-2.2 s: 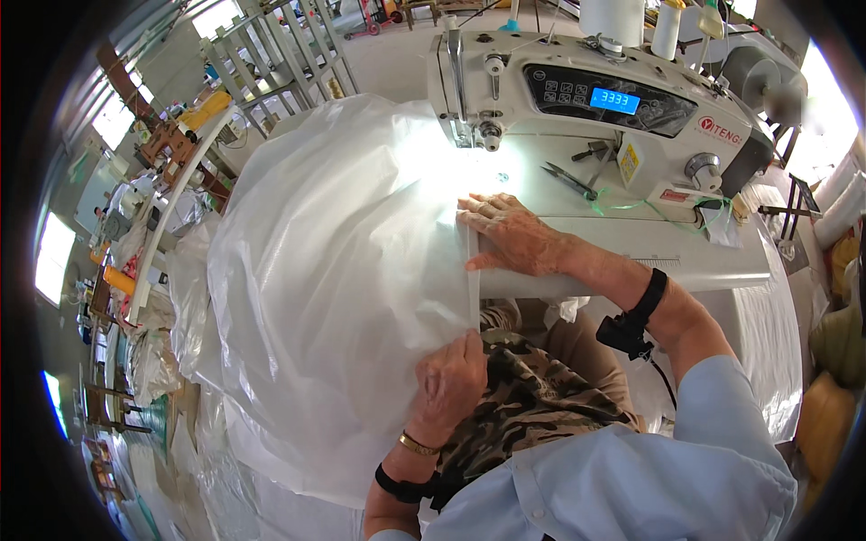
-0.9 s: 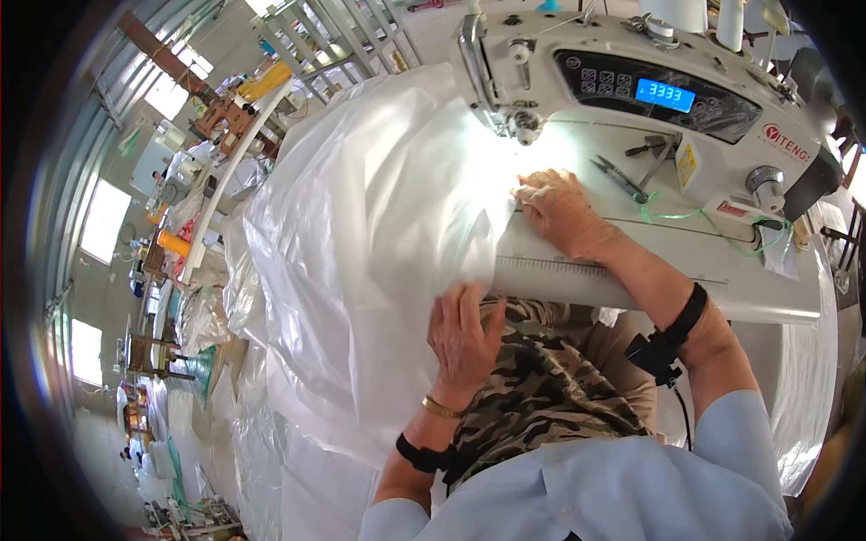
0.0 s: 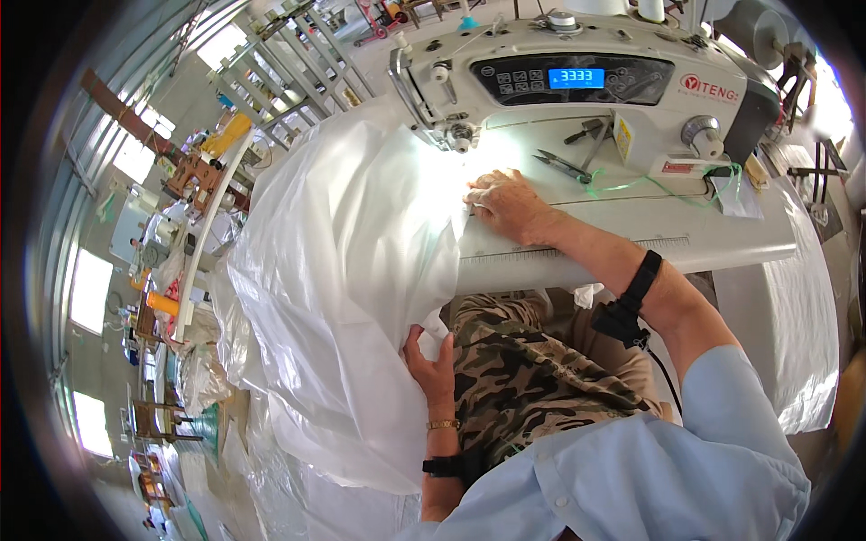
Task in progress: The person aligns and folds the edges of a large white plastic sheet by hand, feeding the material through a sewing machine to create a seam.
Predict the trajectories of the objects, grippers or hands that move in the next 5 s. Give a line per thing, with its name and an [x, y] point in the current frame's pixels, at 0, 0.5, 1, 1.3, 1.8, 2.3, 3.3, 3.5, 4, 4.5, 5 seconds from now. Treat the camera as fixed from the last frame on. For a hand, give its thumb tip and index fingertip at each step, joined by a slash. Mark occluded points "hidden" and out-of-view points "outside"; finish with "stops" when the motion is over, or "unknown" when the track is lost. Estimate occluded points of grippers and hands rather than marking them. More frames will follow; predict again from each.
left hand: [433, 334]/[424, 330] [413, 330]/[403, 328] [391, 365]/[390, 363] [439, 272]/[427, 263] [459, 253]/[444, 239] [464, 250]/[455, 243] [473, 252]/[472, 236] [470, 242]/[470, 238] [473, 223]/[473, 227] [469, 218]/[470, 223] [469, 216]/[471, 219]

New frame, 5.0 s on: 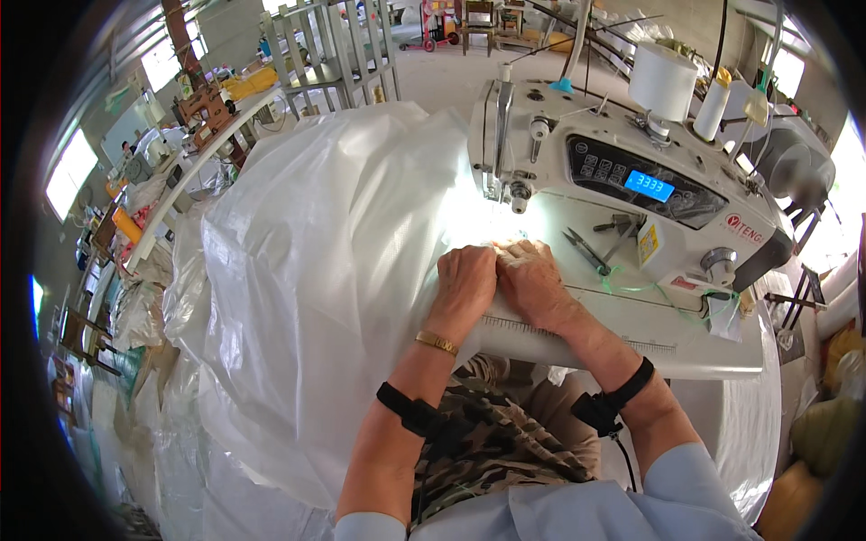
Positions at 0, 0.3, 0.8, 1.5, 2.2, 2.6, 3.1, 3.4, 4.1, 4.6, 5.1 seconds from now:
large white plastic sheet: [327, 287] [331, 288] [345, 285] [363, 259] [325, 343] [324, 344] [303, 346] [284, 354] [224, 379] [224, 374] [238, 371]
left hand: [483, 269]/[483, 271] [484, 266]/[485, 267] [413, 218]/[422, 188] [298, 230]/[294, 223] [204, 403]/[206, 396] [373, 453]/[382, 429] [407, 465]/[405, 441] [232, 480]/[221, 470] unknown
right hand: [501, 274]/[493, 247] [503, 272]/[494, 247] [506, 278]/[500, 254] [489, 279]/[479, 260] [533, 252]/[525, 243] [458, 386]/[468, 364] [297, 384]/[318, 404] [333, 441]/[333, 410] [329, 415]/[310, 386] [347, 440]/[320, 413] [365, 411]/[334, 397]

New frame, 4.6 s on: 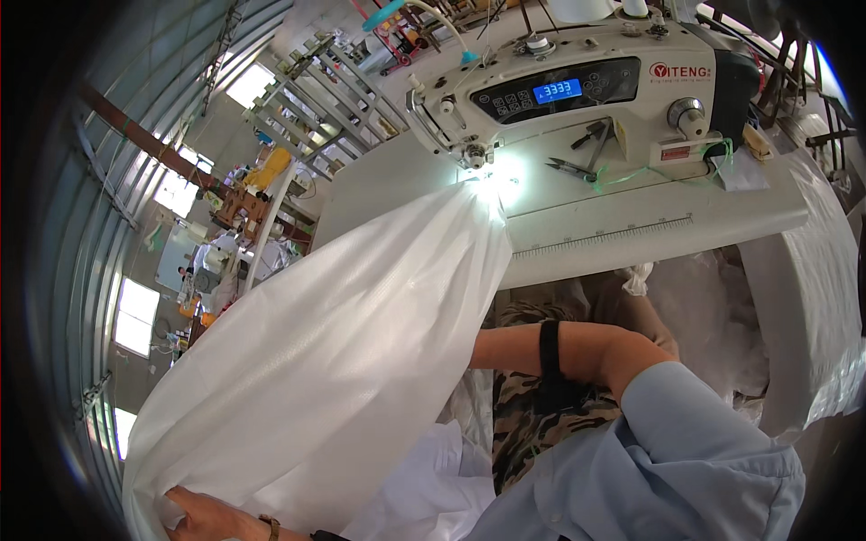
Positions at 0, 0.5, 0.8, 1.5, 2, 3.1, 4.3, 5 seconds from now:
large white plastic sheet: [318, 365] [330, 364] [336, 347] [415, 351] [417, 354] [414, 352] [404, 363] [410, 363]
left hand: [153, 479]/[145, 494] [164, 451]/[147, 464] [178, 432]/[159, 447] [358, 391]/[360, 398] [470, 385]/[448, 372] [488, 394]/[472, 389] [335, 309]/[347, 323] [368, 319]/[371, 333]
right hand: [428, 396]/[405, 382] [447, 375]/[419, 370] [470, 368]/[441, 371] [526, 405]/[528, 401] [565, 392]/[558, 385] [474, 443]/[471, 426] [472, 207]/[473, 215] [459, 313]/[461, 325]

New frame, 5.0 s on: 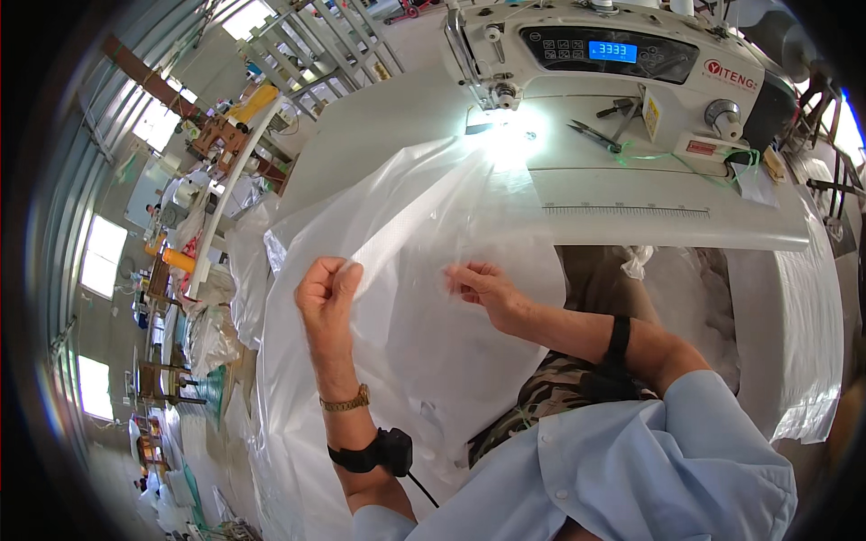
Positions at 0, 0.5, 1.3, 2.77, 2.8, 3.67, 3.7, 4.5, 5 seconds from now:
large white plastic sheet: [392, 318] [392, 301] [407, 300] [398, 295] [399, 293] [411, 295] [413, 294] [406, 279] [405, 273]
left hand: [353, 261]/[354, 278] [453, 325]/[446, 330] [470, 328]/[479, 334] [487, 325]/[479, 332] [484, 323]/[478, 330] [437, 167]/[436, 163] [431, 166]/[433, 165] [493, 145]/[480, 146] [507, 164]/[496, 169]
right hand: [451, 268]/[449, 282] [482, 316]/[485, 325] [483, 353]/[483, 339] [494, 346]/[495, 337] [490, 324]/[490, 317] [511, 245]/[505, 231] [511, 244]/[508, 232] stops

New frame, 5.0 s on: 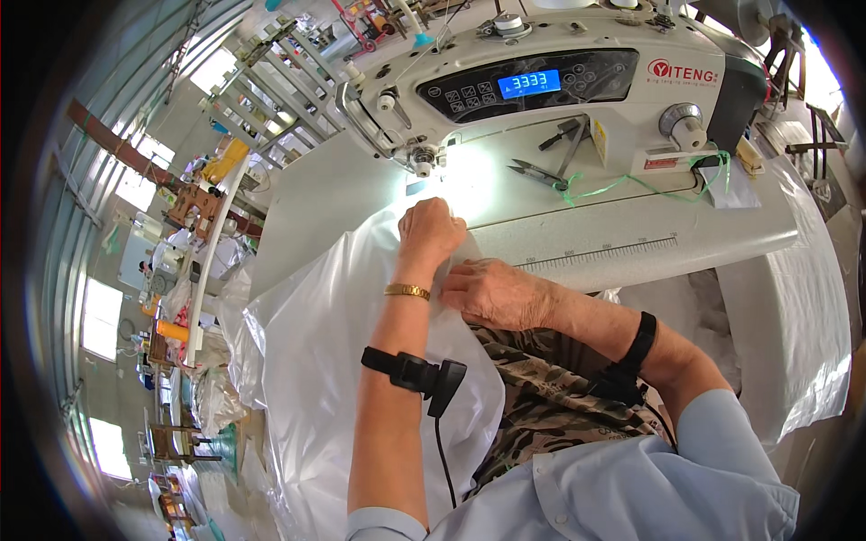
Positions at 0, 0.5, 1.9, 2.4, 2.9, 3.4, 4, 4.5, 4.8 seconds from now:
large white plastic sheet: [363, 352] [357, 362] [366, 359] [362, 361] [364, 359] [365, 352] [376, 386] [382, 392] [382, 393]
left hand: [451, 219]/[441, 226] [444, 222]/[443, 223] [442, 223]/[441, 213] [447, 221]/[440, 216] [445, 224]/[440, 211] [441, 216]/[433, 203] [491, 404]/[472, 400] [455, 428]/[452, 424] [479, 471]/[469, 461]
right hand: [466, 312]/[460, 302] [457, 214]/[450, 193] [455, 199]/[454, 193] [462, 214]/[456, 203] [463, 210]/[457, 204] [466, 216]/[467, 212] [503, 390]/[511, 378] [525, 415]/[529, 411] [533, 387]/[541, 371]

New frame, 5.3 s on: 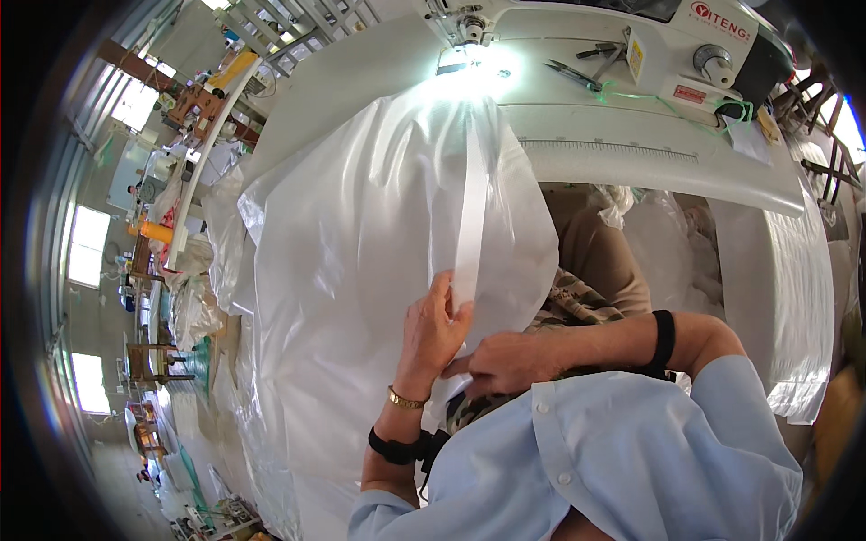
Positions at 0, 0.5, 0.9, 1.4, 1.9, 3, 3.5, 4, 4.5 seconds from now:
large white plastic sheet: [379, 270] [379, 269] [377, 270] [380, 270] [379, 266] [365, 251] [353, 209] [349, 257] [349, 274]
left hand: [469, 301]/[457, 282] [420, 308]/[418, 308] [468, 330]/[473, 324] [467, 312]/[470, 308] [396, 294]/[394, 303] [436, 302]/[440, 312] [389, 272]/[381, 272] [439, 318]/[437, 318] [430, 319]/[425, 288]
right hand: [471, 389]/[460, 378] [478, 283]/[476, 275] [476, 340]/[488, 332] [481, 361]/[484, 353] [561, 305]/[555, 298] [466, 372]/[449, 362] [339, 249]/[324, 224] [469, 238]/[471, 231] [455, 188]/[457, 178]

